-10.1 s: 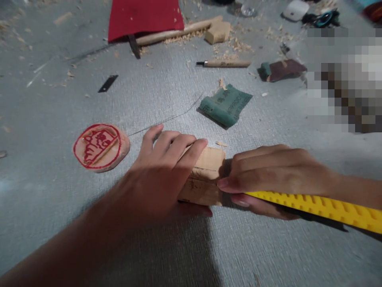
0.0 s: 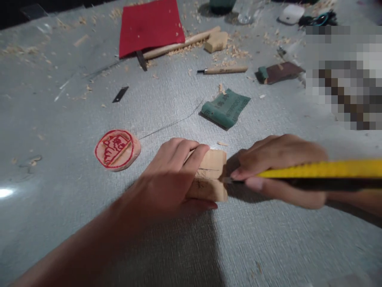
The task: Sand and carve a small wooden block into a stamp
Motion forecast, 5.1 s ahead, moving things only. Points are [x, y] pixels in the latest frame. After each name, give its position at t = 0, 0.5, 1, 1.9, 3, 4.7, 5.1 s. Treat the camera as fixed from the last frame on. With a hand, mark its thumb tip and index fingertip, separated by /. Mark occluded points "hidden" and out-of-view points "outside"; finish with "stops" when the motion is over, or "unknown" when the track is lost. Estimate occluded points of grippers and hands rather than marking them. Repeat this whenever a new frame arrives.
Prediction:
yellow and black utility knife: [319, 174] [330, 164] [317, 158] [287, 131] [321, 177] hidden [319, 212]
left hand: [219, 201]/[211, 153] [220, 206]/[211, 153] [220, 207]/[211, 153] [222, 209]/[211, 151] [218, 206]/[206, 153] [209, 201]/[207, 151] [208, 200]/[209, 151]
right hand: [243, 179]/[235, 180] [235, 175]/[224, 176] [232, 175]/[224, 175] [219, 167]/[218, 171] [239, 176]/[235, 180] unknown

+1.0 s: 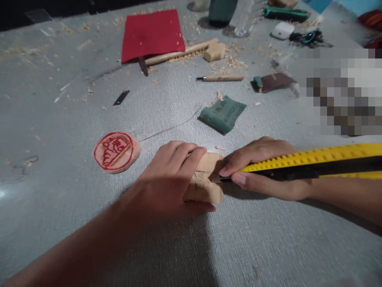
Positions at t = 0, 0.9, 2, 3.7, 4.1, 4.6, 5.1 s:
yellow and black utility knife: [307, 163] [280, 137] [311, 181] hidden [310, 214] [307, 214] [318, 212]
left hand: [217, 210]/[209, 156] [220, 212]/[209, 155] [215, 209]/[205, 156] [207, 204]/[205, 155] [206, 204]/[207, 155] [209, 203]/[207, 158] [212, 213]/[206, 156]
right hand: [230, 178]/[222, 179] [217, 170]/[216, 175] [236, 180]/[232, 183] unknown

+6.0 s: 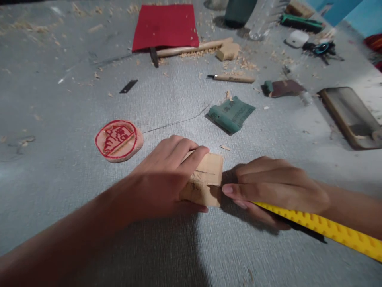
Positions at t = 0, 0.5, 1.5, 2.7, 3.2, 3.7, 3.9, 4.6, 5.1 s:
small rectangular wooden block with sketched design: [199, 179] [199, 178] [205, 166] [209, 174] [210, 179] [208, 179] [207, 179] [211, 182] [208, 181]
yellow and black utility knife: [313, 225] [316, 220] [308, 175] [328, 197] [293, 195] [287, 202] [284, 204] [313, 197] [291, 205]
left hand: [209, 207]/[209, 156] [205, 204]/[210, 155] [210, 201]/[211, 132] [202, 197]/[210, 155] [199, 195]/[216, 155] [211, 209]/[217, 156] [210, 206]/[217, 157] [199, 199]/[211, 161] [206, 205]/[216, 164]
right hand: [229, 195]/[225, 204] [237, 199]/[230, 199] [233, 163]/[226, 162] [255, 170]/[252, 176] [224, 191]/[216, 184] [219, 199]/[208, 192] [217, 195]/[210, 192] [239, 192]/[234, 190] [220, 200]/[212, 192]

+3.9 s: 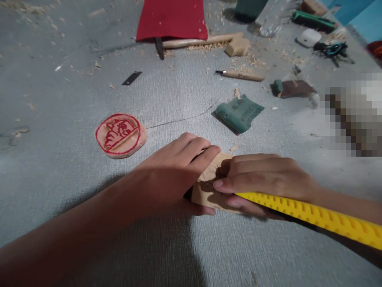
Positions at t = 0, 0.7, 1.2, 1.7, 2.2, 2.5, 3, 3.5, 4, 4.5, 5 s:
small rectangular wooden block with sketched design: [213, 180] [217, 183] [214, 182] [215, 182] [214, 183] [216, 183] [212, 181] [219, 184] [217, 181] [211, 182] [215, 189]
yellow and black utility knife: [304, 212] [338, 207] [313, 214] [319, 226] [336, 200] [323, 211] [307, 212] [315, 223] [332, 204] [312, 220] [323, 224]
left hand: [214, 208]/[224, 158] [204, 200]/[218, 162] [210, 206]/[223, 164] [209, 205]/[225, 164] [201, 200]/[223, 156] [207, 203]/[226, 161] [208, 203]/[221, 163] [205, 202]/[224, 163] [203, 201]/[224, 156] [213, 214]/[223, 161] [208, 211]/[223, 167]
right hand: [227, 199]/[219, 194] [251, 196]/[247, 194] [230, 204]/[222, 195] [229, 199]/[223, 204] [257, 195]/[263, 197] [235, 198]/[231, 197] [224, 202]/[217, 196] [244, 194]/[240, 203] [240, 191]/[236, 190] [223, 195]/[221, 196] [248, 196]/[246, 207]

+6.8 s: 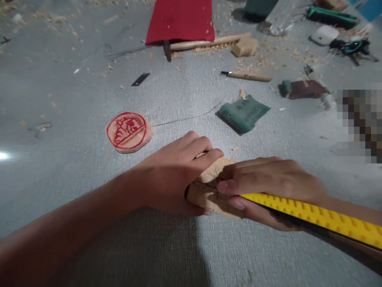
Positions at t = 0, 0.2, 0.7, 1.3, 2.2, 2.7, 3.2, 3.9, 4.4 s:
small rectangular wooden block with sketched design: [214, 186] [213, 186] [214, 186] [215, 186] [213, 186] [213, 188] [218, 190] [215, 188] [216, 164]
yellow and black utility knife: [310, 217] [303, 216] [300, 209] [311, 223] [310, 218] [309, 215] [315, 232] [340, 185] [355, 175]
left hand: [209, 208]/[224, 168] [214, 209]/[224, 169] [214, 207]/[223, 169] [212, 206]/[223, 168] [200, 203]/[226, 160] [204, 203]/[219, 167] [207, 208]/[226, 166] [201, 200]/[230, 164] [195, 178]/[216, 173]
right hand: [225, 197]/[219, 195] [222, 195]/[216, 195] [223, 193]/[216, 193] [233, 198]/[234, 209] unknown

